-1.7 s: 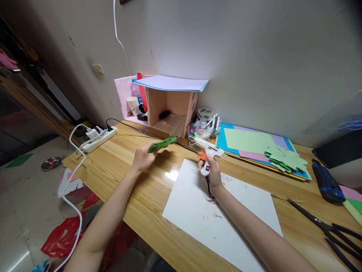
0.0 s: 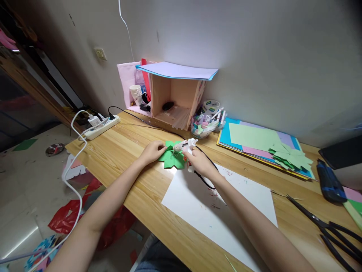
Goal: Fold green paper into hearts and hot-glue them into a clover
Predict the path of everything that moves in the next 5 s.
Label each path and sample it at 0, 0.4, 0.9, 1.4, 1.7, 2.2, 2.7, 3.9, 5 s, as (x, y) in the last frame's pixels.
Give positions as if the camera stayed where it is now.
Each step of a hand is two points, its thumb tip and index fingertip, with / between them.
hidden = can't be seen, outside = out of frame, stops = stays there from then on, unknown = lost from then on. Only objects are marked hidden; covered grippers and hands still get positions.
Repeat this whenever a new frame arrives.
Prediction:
green folded paper clover: (173, 155) (173, 155) (174, 154) (174, 154) (175, 154) (180, 164) (183, 165) (186, 166) (186, 166)
white hot glue gun: (187, 148) (187, 148) (190, 147) (195, 143) (202, 137) (204, 137) (209, 146) (207, 154) (202, 154)
left hand: (168, 148)/(167, 151) (169, 148)/(167, 151) (170, 150)/(168, 152) (172, 151)/(167, 146) (171, 150)/(169, 139) (170, 154)/(164, 152) (178, 160)/(177, 159) stops
right hand: (183, 151)/(185, 161) (183, 152)/(188, 162) (186, 151)/(191, 160) (191, 149)/(192, 158) (198, 144)/(202, 153) (200, 142)/(202, 152) (205, 152)/(208, 160) (206, 161)/(208, 170) (200, 160)/(203, 170)

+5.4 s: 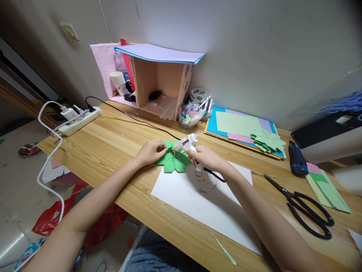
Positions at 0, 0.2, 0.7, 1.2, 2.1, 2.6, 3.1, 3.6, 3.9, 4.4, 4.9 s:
green folded paper clover: (174, 157) (174, 157) (174, 157) (174, 156) (175, 152) (176, 152) (175, 147) (172, 157) stops
white hot glue gun: (188, 144) (189, 144) (190, 144) (193, 143) (209, 131) (209, 130) (220, 124) (201, 135) (194, 141) (189, 143) (187, 144)
left hand: (168, 150)/(165, 153) (168, 150)/(165, 154) (169, 150)/(166, 154) (171, 151)/(167, 152) (165, 143)/(165, 139) (170, 143)/(166, 141) (171, 138)/(165, 137) (167, 156)/(167, 150) (165, 153)/(164, 155) (165, 147)/(164, 149) (165, 148)/(164, 150)
right hand: (185, 150)/(193, 160) (186, 150)/(194, 161) (187, 150)/(195, 161) (190, 150)/(194, 159) (206, 137)/(211, 149) (207, 135)/(207, 147) (215, 130)/(218, 146) (199, 143)/(200, 153) (192, 149)/(195, 159) (185, 148)/(190, 160) (183, 149)/(190, 160)

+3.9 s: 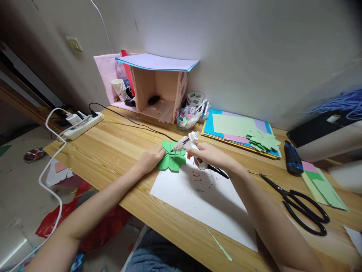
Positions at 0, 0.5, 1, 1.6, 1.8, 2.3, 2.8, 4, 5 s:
white hot glue gun: (189, 142) (185, 144) (183, 146) (185, 145) (186, 144) (196, 135) (201, 131) (190, 144) (190, 145)
left hand: (163, 155)/(162, 157) (163, 149)/(163, 151) (163, 149)/(163, 151) (165, 152)/(165, 153) (166, 152)/(164, 153) (168, 147)/(164, 139) (161, 152)/(156, 151) (169, 150)/(168, 153) (170, 153)/(171, 154)
right hand: (187, 150)/(190, 159) (181, 149)/(186, 160) (180, 150)/(186, 160) (182, 151)/(188, 160) (183, 150)/(187, 159) (193, 141)/(194, 150) (198, 137)/(198, 148) (188, 149)/(194, 157) (188, 150)/(197, 158)

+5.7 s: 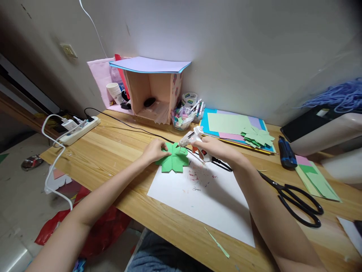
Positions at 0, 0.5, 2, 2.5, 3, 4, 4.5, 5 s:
green folded paper clover: (173, 157) (169, 159) (175, 143) (175, 143) (174, 144) (164, 133) (170, 140) (170, 143)
white hot glue gun: (193, 138) (199, 133) (200, 126) (200, 127) (196, 128) (204, 119) (185, 133) (186, 133)
left hand: (171, 152)/(166, 150) (167, 148)/(163, 151) (173, 143)/(171, 140) (174, 144)/(171, 140) (172, 143)/(172, 141) (159, 132)/(159, 135) (164, 135)/(165, 140) (164, 136)/(167, 140)
right hand: (191, 143)/(195, 152) (196, 139)/(200, 149) (183, 138)/(187, 128) (183, 138)/(190, 127) (181, 141)/(182, 135) (196, 125)/(192, 127) (182, 136)/(179, 144) (183, 136)/(179, 144)

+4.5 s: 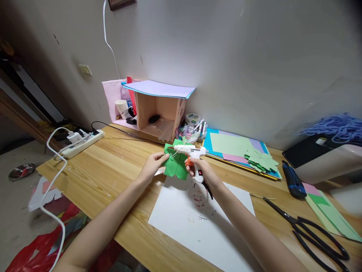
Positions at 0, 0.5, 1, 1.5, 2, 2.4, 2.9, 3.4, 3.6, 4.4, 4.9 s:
green folded paper clover: (176, 160) (177, 163) (174, 160) (171, 155) (169, 153) (166, 153) (168, 153) (177, 162) (177, 162) (169, 155) (169, 168)
white hot glue gun: (193, 154) (194, 154) (192, 155) (193, 155) (192, 155) (192, 155) (202, 150) (205, 149) (206, 150) (225, 140) (214, 140)
left hand: (171, 155)/(171, 159) (171, 156)/(173, 160) (168, 152)/(170, 155) (163, 150)/(164, 152) (159, 148)/(160, 151) (156, 148)/(159, 151) (157, 148)/(160, 149) (171, 155)/(170, 154) (177, 163)/(174, 156) (169, 155)/(165, 150) (170, 165)/(168, 158)
right hand: (190, 158)/(186, 165) (191, 157)/(186, 166) (189, 159)/(187, 167) (190, 159)/(187, 168) (190, 160)/(188, 168) (190, 161)/(188, 168) (195, 154)/(195, 159) (188, 160)/(194, 149) (188, 161)/(193, 149) (216, 142)/(210, 147) (217, 140)/(208, 145)

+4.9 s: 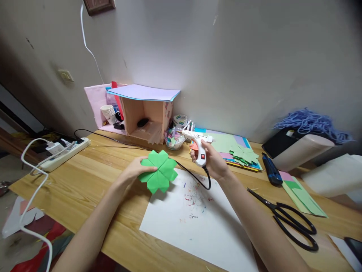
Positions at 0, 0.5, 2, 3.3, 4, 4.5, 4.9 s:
green folded paper clover: (158, 171) (160, 181) (160, 181) (168, 155) (181, 183) (180, 182) (171, 167)
white hot glue gun: (198, 141) (188, 144) (215, 137) (226, 131) (227, 131) (222, 134) (203, 144)
left hand: (158, 168)/(157, 161) (160, 159)/(162, 160) (174, 128)/(176, 131) (164, 157)/(163, 156) (173, 176)/(167, 165) (173, 181)/(165, 174) (166, 161)/(163, 161)
right hand: (200, 140)/(192, 145) (190, 146)/(181, 151) (209, 138)/(205, 143) (222, 134)/(215, 136) (223, 135)/(217, 138) (218, 139)/(215, 145) (200, 150)/(199, 157)

